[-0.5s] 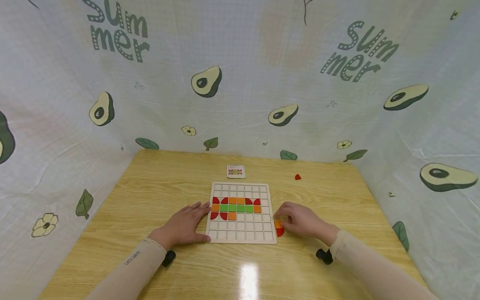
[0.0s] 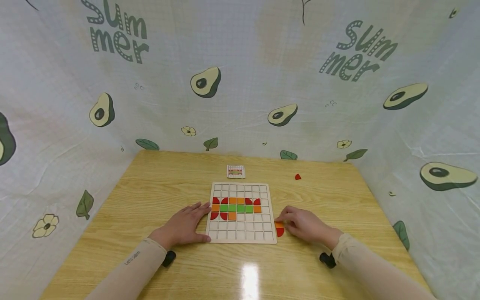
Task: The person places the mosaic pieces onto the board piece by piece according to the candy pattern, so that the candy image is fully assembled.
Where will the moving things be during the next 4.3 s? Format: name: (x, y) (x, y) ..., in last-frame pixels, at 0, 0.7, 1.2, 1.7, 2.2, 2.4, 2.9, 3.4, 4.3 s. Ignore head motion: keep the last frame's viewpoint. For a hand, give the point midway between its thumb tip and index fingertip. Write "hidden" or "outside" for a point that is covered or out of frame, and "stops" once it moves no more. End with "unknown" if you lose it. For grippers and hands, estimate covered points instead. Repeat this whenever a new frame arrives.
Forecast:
orange square tile: (279, 224) (284, 220) (284, 219) (284, 219) (285, 218) (284, 217) (273, 212) (245, 213) (240, 216)
right hand: (283, 226) (287, 222) (287, 221) (286, 222) (287, 221) (286, 220) (274, 216) (246, 217) (243, 219)

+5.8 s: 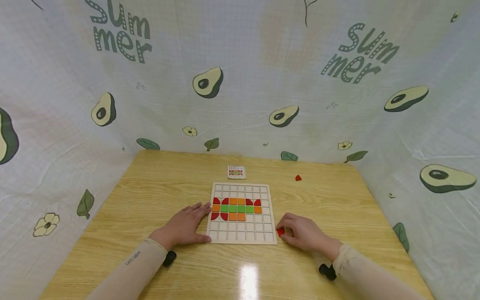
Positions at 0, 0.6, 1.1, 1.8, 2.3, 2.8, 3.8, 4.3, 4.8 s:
red quarter-circle tile: (281, 232) (283, 228) (284, 227) (282, 219) (266, 213) (249, 216) stops
right hand: (281, 237) (284, 232) (285, 232) (283, 223) (266, 218) (249, 220) (270, 208) (296, 193) (302, 184)

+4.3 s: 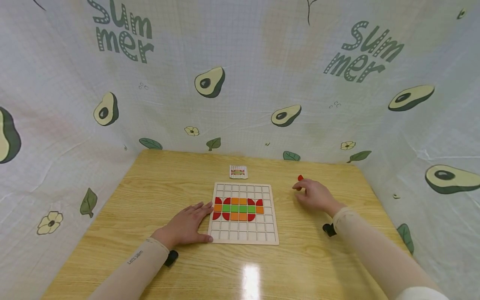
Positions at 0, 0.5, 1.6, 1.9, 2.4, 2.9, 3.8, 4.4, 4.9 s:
red quarter-circle tile: (300, 178) (300, 177) (299, 191) (299, 190) (300, 191) (299, 192) (292, 196) (272, 207) (261, 217)
right hand: (299, 194) (305, 184) (299, 193) (300, 194) (302, 195) (302, 196) (296, 199) (274, 211) (263, 221)

